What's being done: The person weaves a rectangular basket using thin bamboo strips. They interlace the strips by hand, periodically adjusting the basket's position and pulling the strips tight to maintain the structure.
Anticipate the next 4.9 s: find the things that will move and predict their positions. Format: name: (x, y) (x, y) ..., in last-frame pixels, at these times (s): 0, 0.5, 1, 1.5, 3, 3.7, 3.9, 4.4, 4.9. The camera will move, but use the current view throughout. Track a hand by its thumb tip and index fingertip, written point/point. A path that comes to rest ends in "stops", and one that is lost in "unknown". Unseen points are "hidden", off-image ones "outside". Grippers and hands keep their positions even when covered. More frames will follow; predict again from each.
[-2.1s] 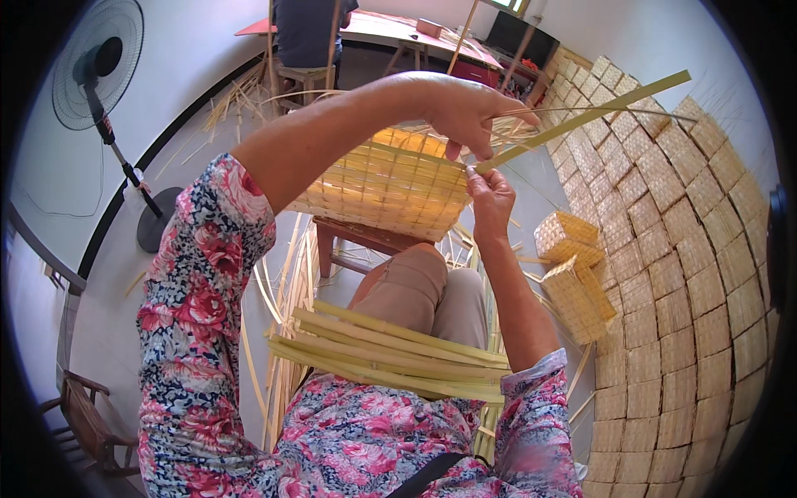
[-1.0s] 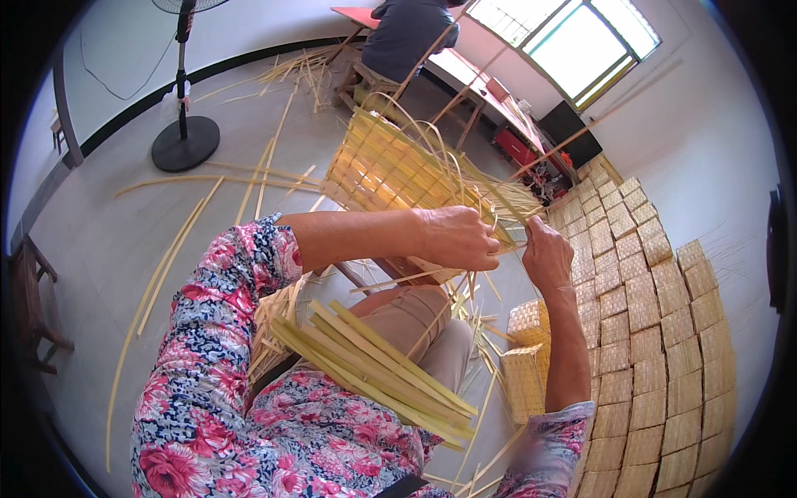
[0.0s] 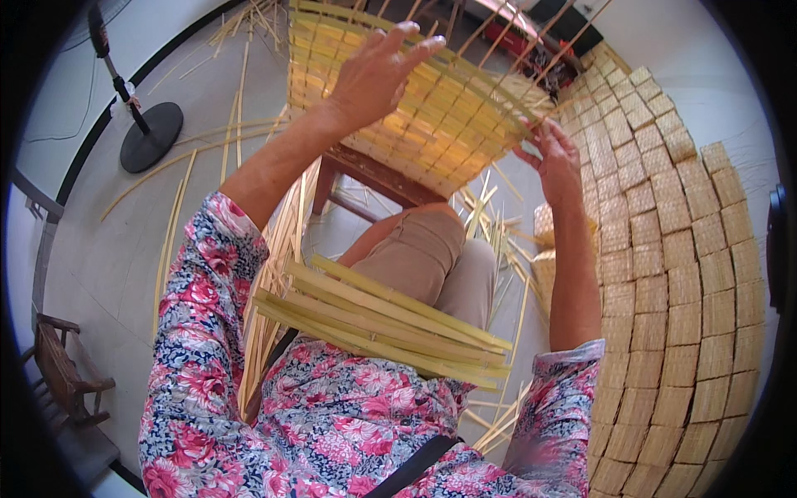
flat green bamboo strip: (426, 52) (425, 56) (434, 59) (434, 64) (423, 69) (429, 69) stops
left hand: (400, 70)/(443, 44) (402, 72)/(435, 48) (487, 76)/(490, 67) (524, 92)/(519, 84) (495, 60)/(488, 58) (469, 51)/(464, 51) (473, 50)/(470, 53) (334, 57)/(337, 52) (364, 30)/(363, 29)
right hand: (545, 123)/(531, 116) (536, 128)/(530, 122) (530, 126)/(516, 127) (522, 132)/(508, 131) (524, 137)/(510, 137) (536, 143)/(523, 142) (537, 145)/(523, 145) (546, 150)/(534, 151) (548, 152)/(535, 152)

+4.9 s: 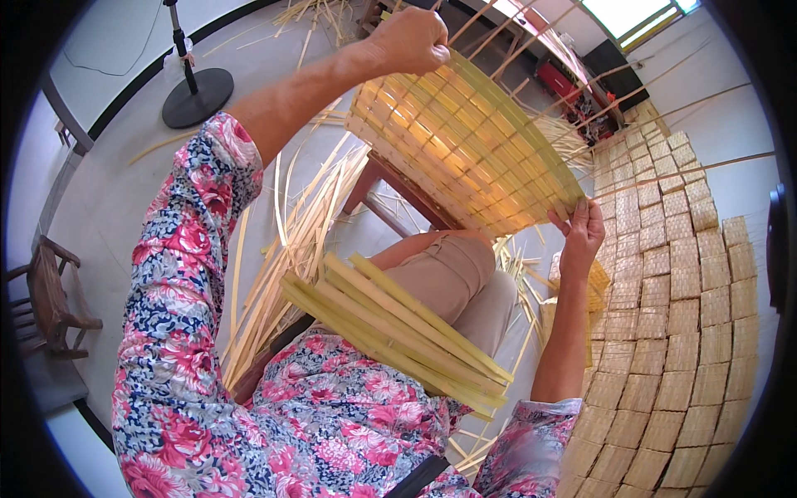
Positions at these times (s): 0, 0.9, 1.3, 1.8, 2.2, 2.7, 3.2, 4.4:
unfinished woven bamboo basket: (463, 149) (480, 144) (500, 169) (500, 169) (500, 169) (500, 169) (495, 161) (490, 143)
flat green bamboo strip: hidden (428, 312) (441, 314) (468, 267) (490, 220) (660, 238) (665, 217) (736, 222)
left hand: (440, 47)/(438, 46) (398, 98)/(398, 90) (383, 247)/(377, 240) (399, 193)/(392, 197) (429, 106)/(427, 107) outside (595, 110)/(587, 108) (545, 184)/(570, 184)
right hand: (584, 200)/(572, 198) (598, 218)/(600, 209) (519, 340)/(516, 343) (536, 338)/(534, 345) (543, 329)/(537, 327) (600, 234)/(597, 225) (580, 195)/(577, 193) (631, 241)/(622, 237)

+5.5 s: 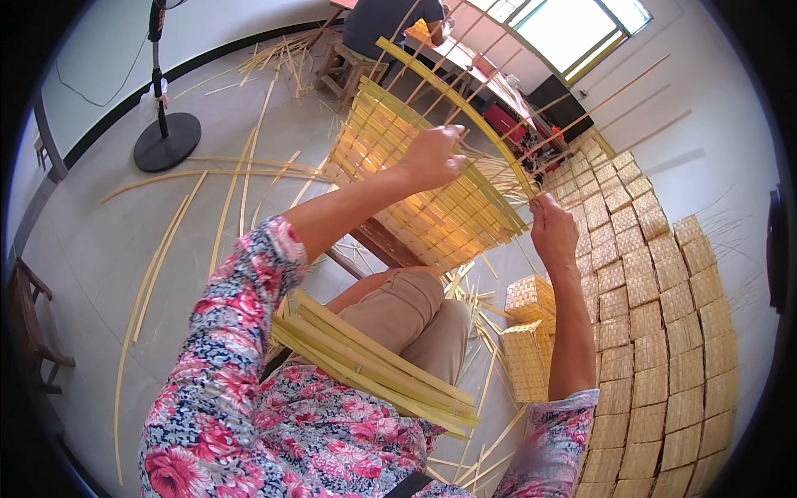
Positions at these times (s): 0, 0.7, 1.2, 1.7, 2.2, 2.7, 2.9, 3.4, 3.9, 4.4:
flat green bamboo strip: (471, 112) (453, 134) (458, 142) (459, 142) (456, 142) (452, 143) (454, 139) (458, 143) stops
left hand: (459, 155)/(464, 128) (461, 138)/(466, 127) (450, 132)/(471, 112) (442, 122)/(464, 115) (439, 125)/(448, 126) (449, 140)/(459, 142) (449, 140)/(459, 141) (368, 75)/(369, 72) (377, 84)/(379, 86) (347, 91)/(352, 84)
right hand: (536, 204)/(537, 207) (531, 211)/(529, 213) (554, 240)/(562, 225) (533, 217)/(535, 213) (535, 217)/(535, 214) (541, 223)/(539, 222) (540, 221)/(539, 219) (549, 225)/(547, 223) (552, 228)/(551, 227) (558, 236)/(558, 229)

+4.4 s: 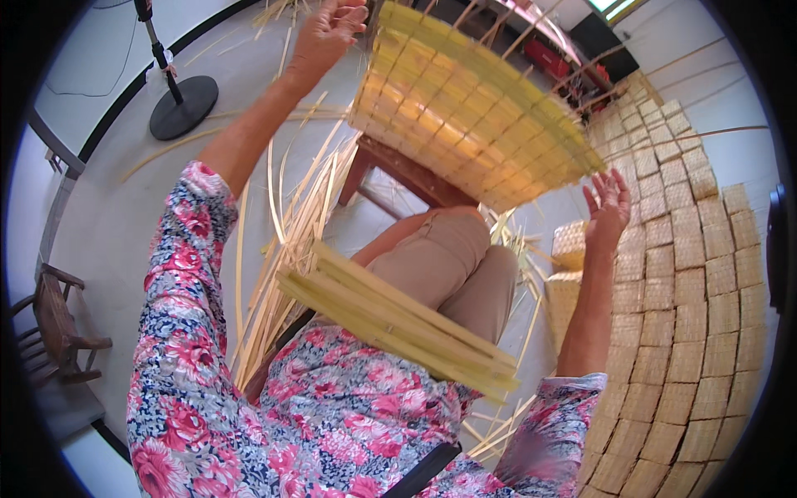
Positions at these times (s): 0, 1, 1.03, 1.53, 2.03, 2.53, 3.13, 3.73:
flat pale yellow bamboo strip: (417, 305) (436, 286) (435, 285) (434, 271) (441, 238) (716, 246) (683, 171) (696, 169)
left hand: (361, 17)/(367, 10) (361, 229)/(349, 233) (362, 229)/(350, 233) (337, 176)/(335, 197) (337, 103)/(336, 125) outside outside (553, 26)/outside
right hand: (615, 184)/(615, 175) (518, 339)/(509, 345) (520, 337)/(510, 343) (528, 334)/(515, 339) (528, 326)/(522, 326) (622, 263)/(617, 256) (591, 167)/(589, 165) (584, 163)/(578, 164)

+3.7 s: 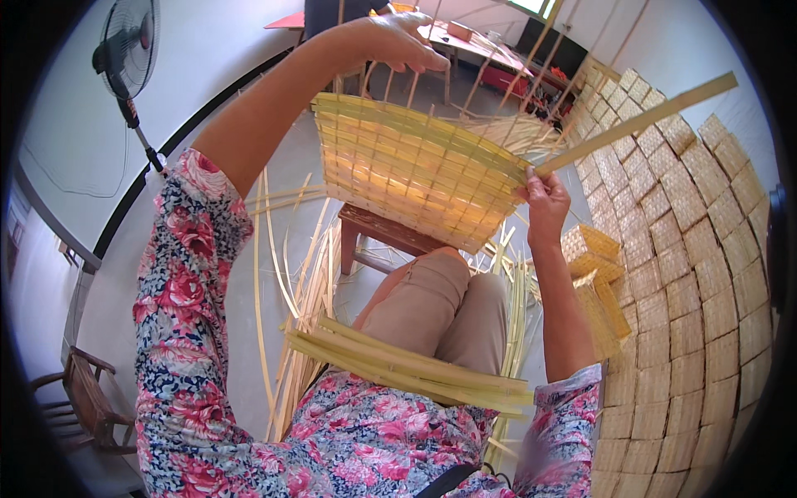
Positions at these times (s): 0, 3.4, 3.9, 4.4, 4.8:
unfinished woven bamboo basket: (417, 172) hidden hidden hidden (407, 159)
flat yellow-green bamboo strip: hidden (406, 375) (433, 341) (463, 296) (728, 349)
right hand: (532, 169)/(527, 172) (521, 417)/(517, 425) (551, 404)/(542, 404) (586, 401)/(579, 406) (637, 342)/(631, 342)

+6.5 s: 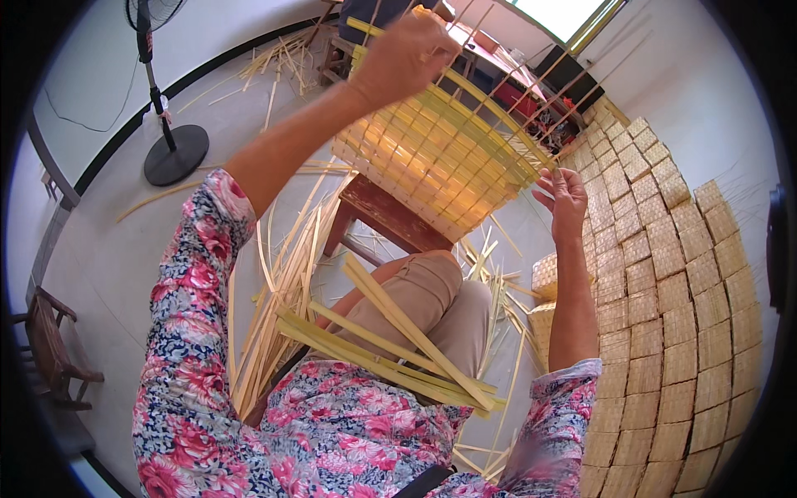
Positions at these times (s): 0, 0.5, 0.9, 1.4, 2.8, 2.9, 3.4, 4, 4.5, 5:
unfinished woven bamboo basket: (430, 156) (433, 161) (437, 164) (439, 156) (455, 155) (463, 151) (472, 155) (485, 158) (475, 171) (457, 157)
flat yellow-green bamboo strip: (467, 87) (473, 92) (460, 100) (459, 95) (480, 110) (495, 116) (497, 122) (504, 124) (491, 123) (487, 122)
left hand: (445, 44)/(446, 31) (458, 87)/(457, 77) (454, 100)/(471, 79) (452, 103)/(476, 85) (499, 151)/(530, 125) (531, 170)/(557, 142) (533, 178)/(533, 174) (544, 194)/(545, 188) (538, 179)/(537, 181) (525, 198)/(553, 157)
right hand: (556, 170)/(551, 172) (559, 174)/(556, 172) (556, 179)/(553, 176) (558, 184)/(556, 180) (557, 183)/(555, 182) (556, 186)/(553, 183) (559, 191)/(531, 172) (554, 200)/(525, 176) (541, 185)/(523, 177) (546, 180)/(535, 183)

